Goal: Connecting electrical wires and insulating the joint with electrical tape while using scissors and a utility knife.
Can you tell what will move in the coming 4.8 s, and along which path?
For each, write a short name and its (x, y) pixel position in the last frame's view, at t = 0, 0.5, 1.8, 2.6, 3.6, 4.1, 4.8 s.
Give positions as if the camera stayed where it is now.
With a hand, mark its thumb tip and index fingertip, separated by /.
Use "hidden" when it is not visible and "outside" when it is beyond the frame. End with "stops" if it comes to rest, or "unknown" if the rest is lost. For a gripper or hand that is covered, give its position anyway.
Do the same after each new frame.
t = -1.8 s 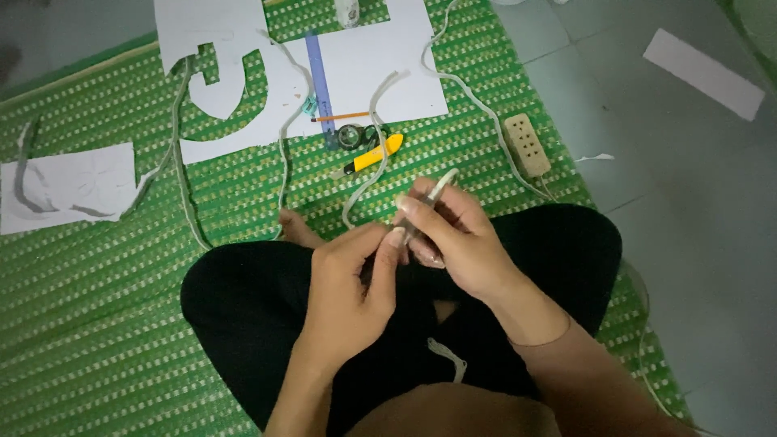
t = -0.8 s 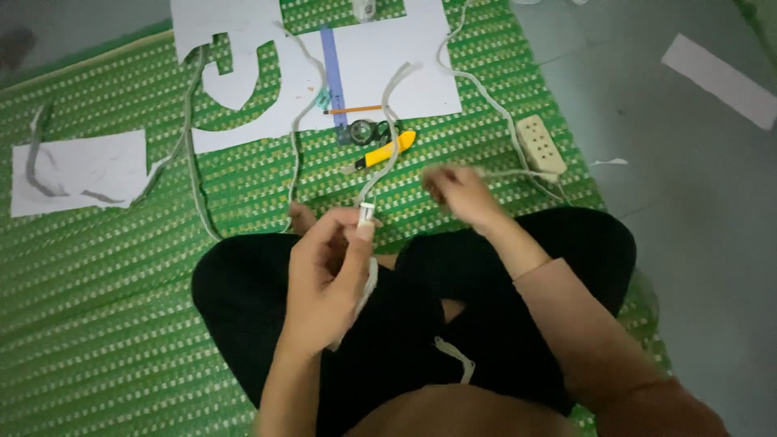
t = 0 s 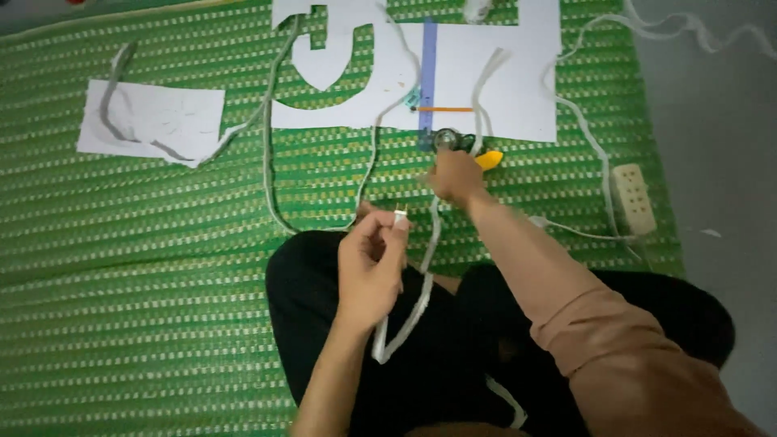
black electrical tape roll: (446, 140) (441, 158) (538, 326) (572, 336) (564, 327) (572, 329) (569, 315)
white LED strip with two-pin end: (399, 220) (416, 223) (457, 276) (474, 318) (458, 302) (464, 291) (475, 315)
left hand: (397, 225)/(409, 231) (412, 226)/(424, 240) (498, 271)/(486, 317) (533, 305)/(533, 284) (527, 299)/(509, 293) (505, 278)/(504, 287) (525, 305)/(513, 282)
right hand: (430, 169)/(440, 156) (439, 168)/(448, 173) (532, 264)/(493, 314) (576, 270)/(527, 319) (573, 275)/(516, 312) (580, 274)/(532, 316) (583, 267)/(537, 296)

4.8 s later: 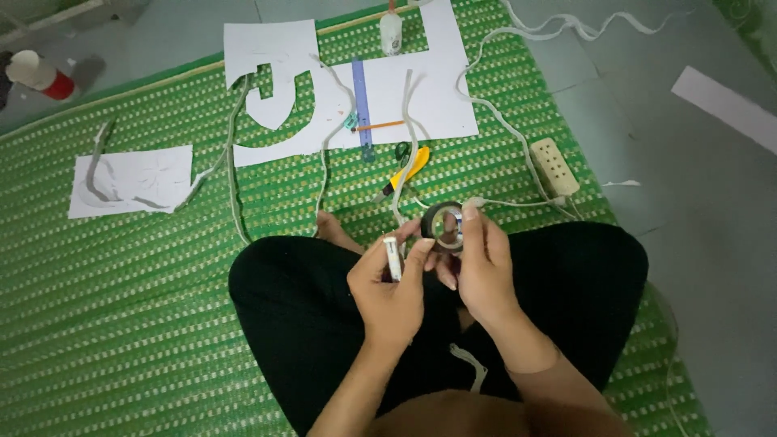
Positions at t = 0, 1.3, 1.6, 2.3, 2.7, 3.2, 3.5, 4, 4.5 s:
black electrical tape roll: (446, 227) (442, 237) (444, 236) (446, 239) (442, 240) (445, 237) (444, 238) (437, 242) (434, 243)
white LED strip with two-pin end: (393, 259) (381, 252) (389, 256) (385, 253) (381, 254) (389, 260) (380, 260) (376, 262) (372, 262)
left hand: (432, 242)/(419, 225) (411, 231)/(414, 237) (416, 238)/(421, 236) (422, 237)/(425, 237) (409, 237)/(415, 242) (429, 238)/(425, 224) (427, 242)/(418, 233) (420, 243)/(415, 240) (416, 244)/(408, 238)
right hand: (475, 205)/(446, 238) (466, 212)/(446, 241) (471, 214)/(448, 246) (476, 221)/(450, 247) (469, 218)/(446, 249) (477, 219)/(451, 245) (479, 223)/(450, 249) (466, 226)/(443, 250) (464, 225)/(439, 252)

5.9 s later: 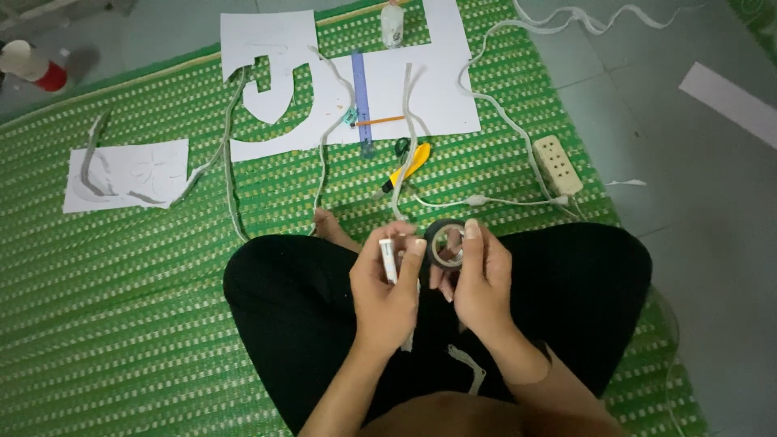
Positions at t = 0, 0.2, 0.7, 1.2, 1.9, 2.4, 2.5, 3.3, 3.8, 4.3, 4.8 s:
white LED strip with two-pin end: (388, 261) (390, 264) (393, 262) (383, 259) (380, 259) (385, 254) (385, 254) (392, 273) (395, 273) (394, 263) (405, 257)
left hand: (418, 242)/(417, 234) (427, 249)/(427, 238) (429, 247)/(428, 242) (430, 243)/(421, 235) (418, 251)/(419, 245) (414, 246)/(420, 248) (413, 248)/(423, 250) (430, 258)/(418, 242) (432, 255)/(418, 246) (438, 255)/(428, 252) (446, 253)/(438, 254)

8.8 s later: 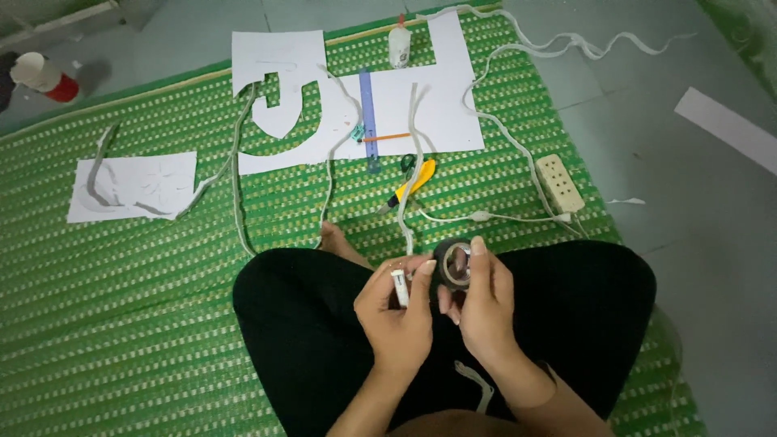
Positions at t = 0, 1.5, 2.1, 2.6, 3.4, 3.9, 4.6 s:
white LED strip with two-pin end: (401, 288) (407, 288) (406, 286) (408, 276) (410, 263) (415, 267) (405, 267)
left hand: (428, 269)/(428, 262) (440, 269)/(442, 260) (430, 267)/(431, 264) (428, 267)/(420, 260) (418, 264)/(414, 255) (419, 275)/(418, 263) (423, 261)/(414, 266)
right hand: (481, 245)/(451, 270) (492, 246)/(463, 269) (485, 251)/(451, 277) (481, 251)/(453, 277) (448, 253)/(427, 257) (445, 256)/(432, 266) (437, 266)/(426, 242)

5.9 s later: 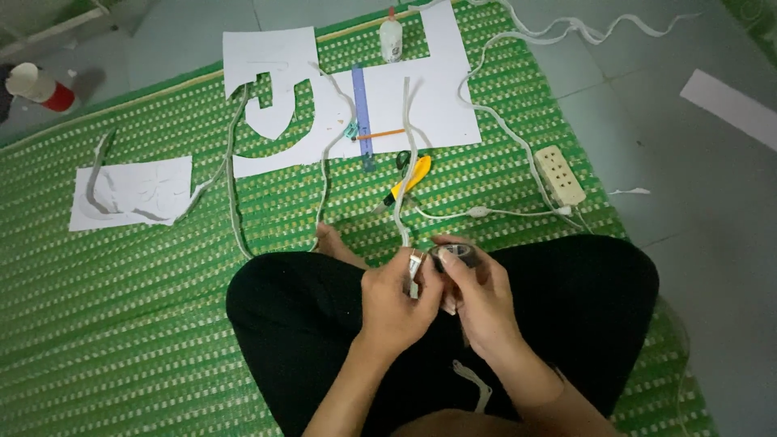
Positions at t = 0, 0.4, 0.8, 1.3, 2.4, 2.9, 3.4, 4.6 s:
left hand: (429, 256)/(423, 284) (421, 255)/(422, 279) (418, 251)/(425, 286) (428, 257)/(429, 276) (429, 265)/(425, 268) (429, 258)/(421, 272) (437, 265)/(440, 268) (434, 252)/(421, 259)
right hand: (444, 254)/(434, 240) (438, 254)/(440, 237) (434, 257)/(432, 240) (439, 258)/(437, 235) (435, 263)/(442, 232) (444, 264)/(450, 236) (446, 262)/(447, 237) (455, 261)/(459, 245)

